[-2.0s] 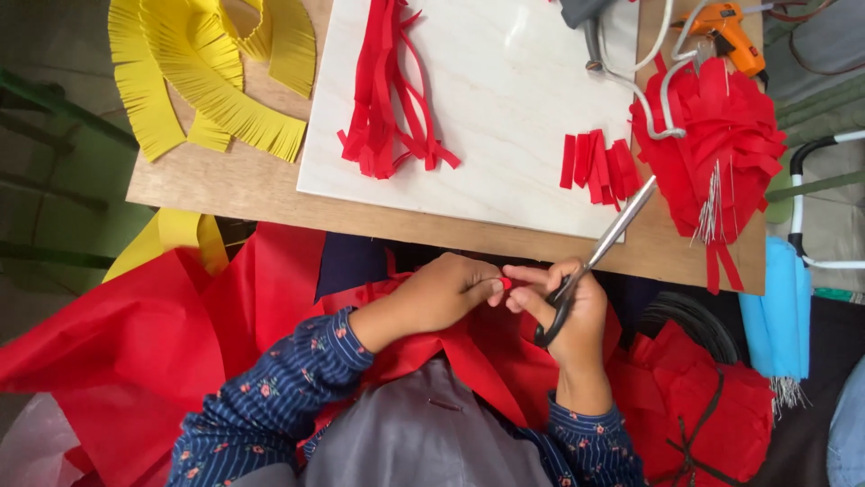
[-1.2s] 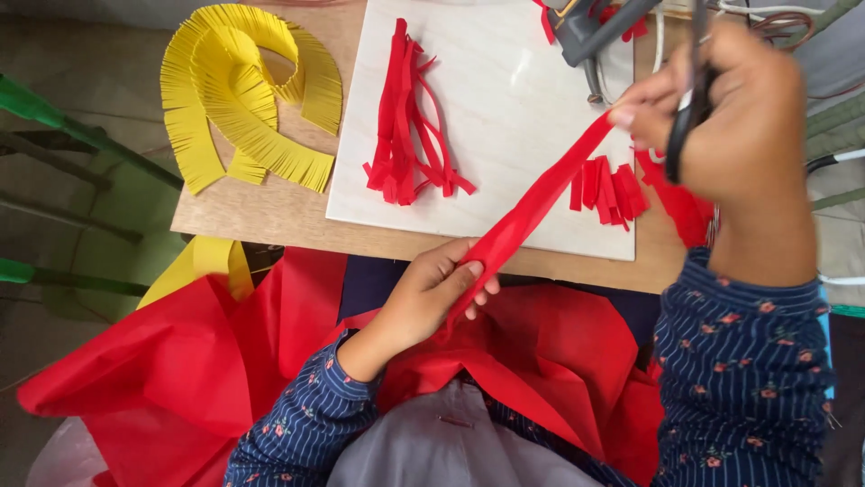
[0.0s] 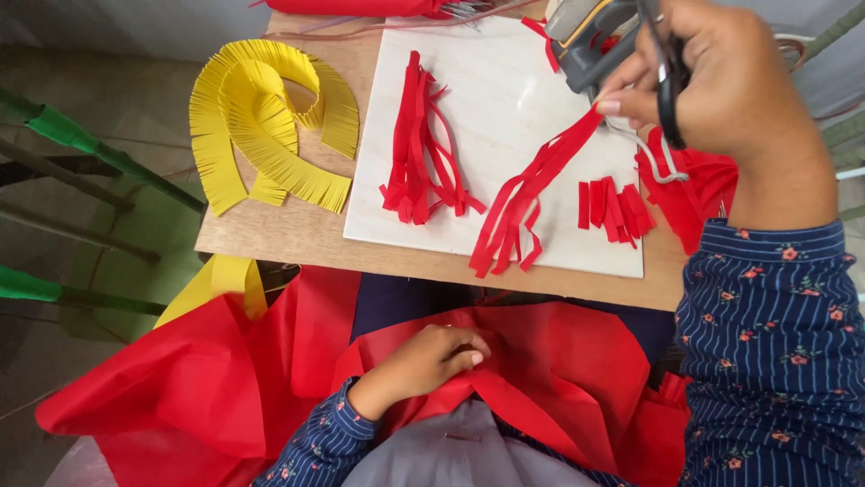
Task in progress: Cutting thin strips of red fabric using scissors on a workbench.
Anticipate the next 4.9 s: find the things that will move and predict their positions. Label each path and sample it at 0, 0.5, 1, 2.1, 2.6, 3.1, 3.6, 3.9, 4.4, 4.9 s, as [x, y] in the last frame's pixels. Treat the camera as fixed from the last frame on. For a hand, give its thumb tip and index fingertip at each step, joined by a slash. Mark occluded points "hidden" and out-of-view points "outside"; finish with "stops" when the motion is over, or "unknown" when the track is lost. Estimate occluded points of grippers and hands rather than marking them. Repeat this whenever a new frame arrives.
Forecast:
black-handled scissors: [662, 61] [631, 50] outside [582, 199] [645, 241] [651, 257] [680, 295] [574, 339] [613, 172] [606, 250]
bunch of long red fabric strips: [530, 189] [500, 198] [423, 156] [414, 144] stops
thin red fabric strips: hidden hidden hidden hidden [551, 239] [542, 258] [533, 256] [499, 278] [506, 277] [543, 244]
left hand: [480, 355]/[487, 356] [428, 316]/[432, 322] [425, 326]/[425, 328] [553, 309]/[556, 308] [541, 266]/[544, 239] [524, 249]/[530, 250] [465, 217]/[466, 219] [477, 227]/[482, 224] [517, 267]/[518, 259] [553, 267]/[552, 255]
right hand: [599, 109]/[640, 81] [564, 133]/[626, 87] [423, 58]/[431, 34] [570, 234]/[600, 225] [566, 259]/[608, 259] [574, 279]/[613, 276] [611, 294]/[653, 300] [534, 347]/[566, 347] [594, 215]/[625, 213] [560, 249]/[579, 257]

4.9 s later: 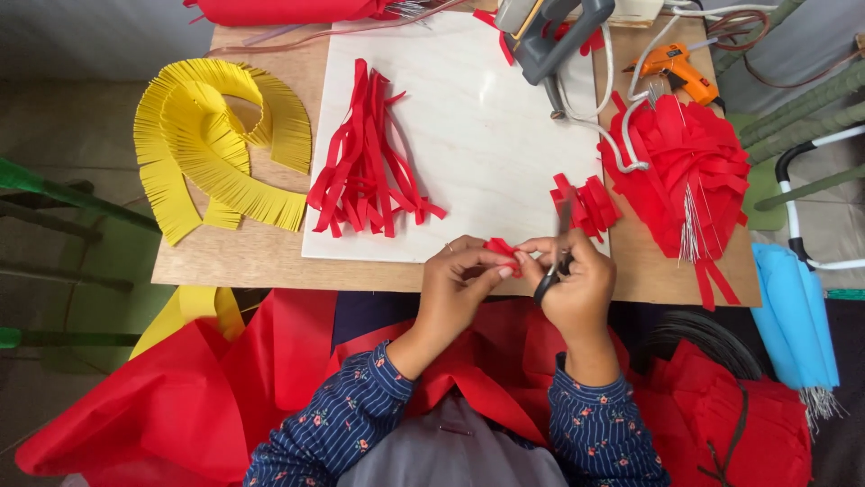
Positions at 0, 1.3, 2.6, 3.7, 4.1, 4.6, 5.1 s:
black-handled scissors: [561, 250] [593, 270] [734, 232] [610, 201] [612, 202] [638, 193] [576, 165]
thin red fabric strips: [497, 249] [501, 266] [533, 293] [524, 263] [521, 266] [508, 270] [488, 263]
left hand: [509, 272]/[507, 259] [495, 265]/[500, 254] [477, 358]/[480, 362] [517, 271]/[530, 298] [518, 273]/[523, 299] [503, 281]/[515, 302] [489, 273]/[498, 286]
right hand: [516, 251]/[534, 259] [504, 266]/[548, 284] [616, 219]/[675, 232] [527, 262]/[576, 254] [527, 260]/[575, 252] [578, 221]/[614, 222] [566, 214]/[593, 209]

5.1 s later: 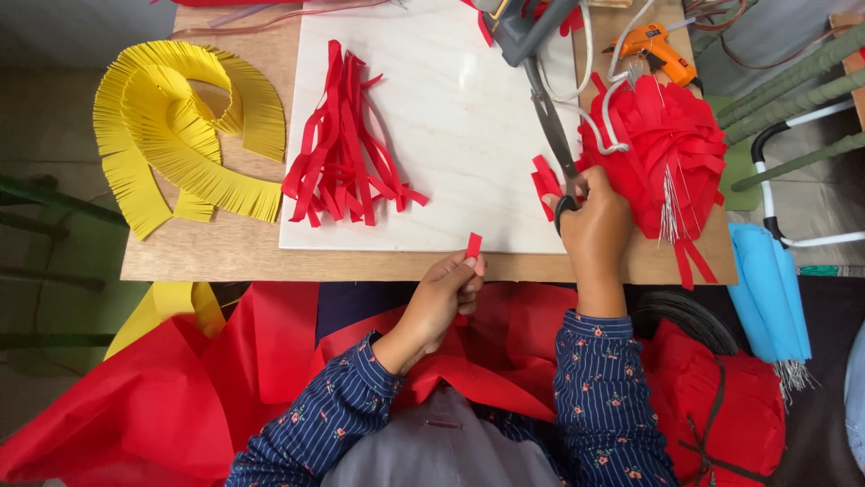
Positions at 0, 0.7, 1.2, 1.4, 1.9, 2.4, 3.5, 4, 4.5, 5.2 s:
black-handled scissors: [560, 149] [591, 235] [647, 308] [694, 311] [576, 311] [592, 348] [667, 283] [614, 312] [645, 330] [655, 346]
thin red fabric strips: [473, 249] [462, 237] [416, 228] [412, 230] [438, 234] [464, 251] [468, 293] [472, 296] [462, 290] [468, 300]
folded red fabric strip: hidden [513, 239] [486, 258] [475, 264] [492, 271] [486, 287] [548, 257] [509, 275] [523, 283] [529, 295]
left hand: [474, 259]/[483, 272] [486, 236]/[489, 235] [438, 220]/[437, 238] [434, 221]/[430, 239] [461, 230]/[456, 250] [491, 249]/[483, 268] [455, 230]/[483, 235] [455, 248]/[467, 233] [466, 295]/[476, 239] [457, 287]/[476, 245]
right hand: [550, 198]/[577, 193] [517, 248]/[551, 257] [547, 286]/[595, 297] [587, 292]/[642, 299] [515, 278]/[552, 300] [501, 302]/[548, 322] [561, 274]/[608, 281] [516, 296]/[564, 301] [538, 303]/[589, 310] [541, 317]/[594, 325]

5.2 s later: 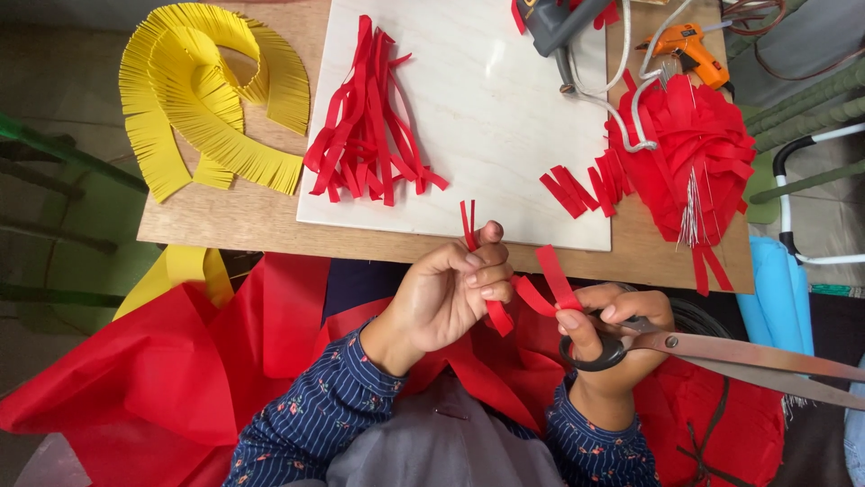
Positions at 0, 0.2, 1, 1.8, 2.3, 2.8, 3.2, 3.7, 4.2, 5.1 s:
black-handled scissors: [676, 344] [666, 342] [620, 317] [629, 279] [639, 283] [627, 291] [628, 284] [627, 272] [585, 282] [565, 173]
thin red fabric strips: [487, 284] [488, 284] [478, 253] [501, 252] [514, 276] [515, 263] [520, 262] [523, 270] [509, 292] [484, 255]
folded red fabric strip: [549, 284] [545, 284] [519, 267] [528, 279] hidden hidden hidden hidden hidden hidden
left hand: [477, 270]/[499, 230] [464, 251]/[493, 225] [514, 256]/[507, 247] [513, 281]/[520, 258] [508, 266]/[526, 277] [511, 272]/[516, 297] [518, 277]/[512, 297] [519, 277]/[522, 299] [514, 298]/[509, 326] [484, 268]/[497, 290]
right hand: [560, 306]/[613, 318] [552, 310]/[607, 320] [527, 293]/[571, 299] [534, 269]/[578, 277] [525, 277]/[574, 275] [523, 254]/[570, 270] [530, 258]/[575, 271] [524, 262]/[569, 268] [508, 291]/[541, 282] [552, 204]/[571, 197]

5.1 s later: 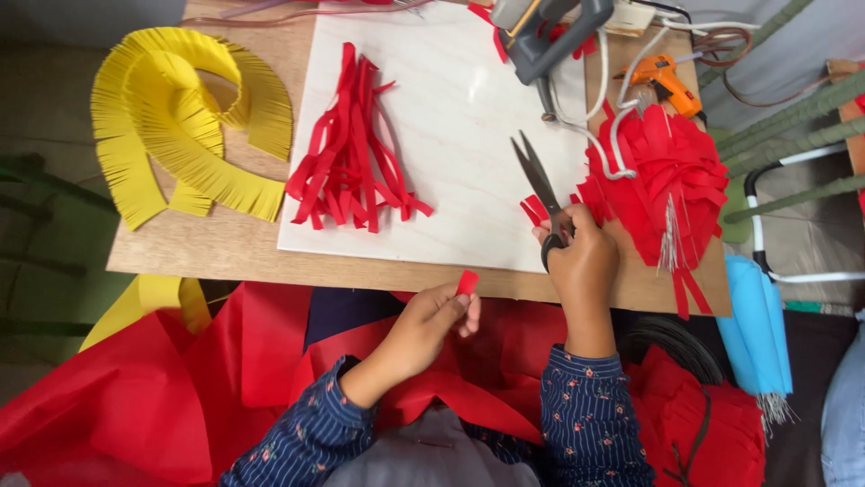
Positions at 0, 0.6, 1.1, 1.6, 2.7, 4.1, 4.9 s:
black-handled scissors: [546, 199] [550, 208] [581, 290] [671, 364] [656, 360] [612, 327] [601, 311]
thin red fabric strips: [468, 284] [466, 250] [469, 283] [452, 274] [485, 296] [497, 303] [499, 317]
folded red fabric strip: hidden hidden [508, 288] [488, 325] [502, 413] hidden hidden
left hand: [468, 298]/[481, 320] [476, 263]/[487, 271] [508, 290]/[500, 289] [494, 285]/[456, 299] [485, 304]/[509, 315] [492, 313]/[503, 346] [494, 328]/[494, 338]
right hand: [534, 229]/[552, 223] [526, 233]/[540, 222] [498, 304]/[542, 300] [556, 354]/[598, 352] [525, 353]/[578, 362] [505, 306]/[554, 311] [497, 308]/[542, 308]

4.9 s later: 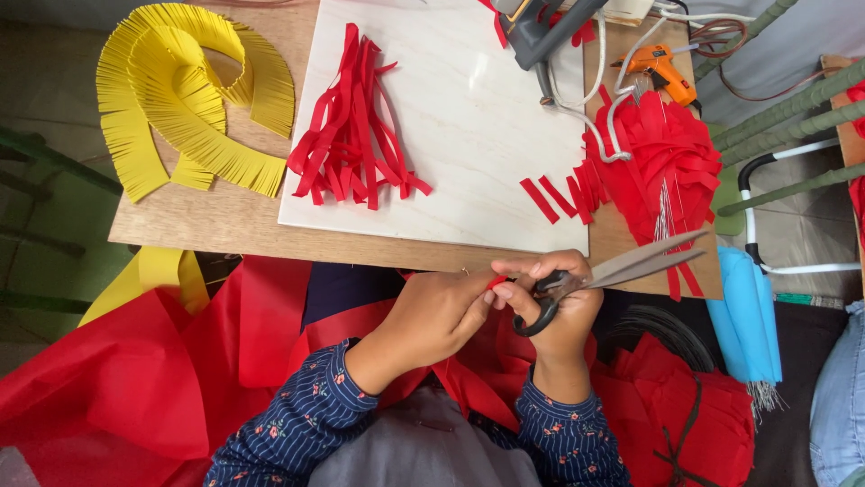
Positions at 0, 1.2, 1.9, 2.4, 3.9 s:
black-handled scissors: [595, 279] [682, 253] [590, 237] [590, 232] [566, 174]
thin red fabric strips: [496, 285] [494, 279] [489, 266] [487, 266] [470, 279]
left hand: [491, 294]/[491, 306] [433, 320]/[441, 320] [499, 281]/[507, 289] [478, 266]/[503, 286] [471, 281]/[482, 298]
right hand: [494, 278]/[537, 277] [558, 234]/[615, 243] [497, 260]/[534, 251] [495, 257]/[530, 247] [548, 215]/[568, 207]

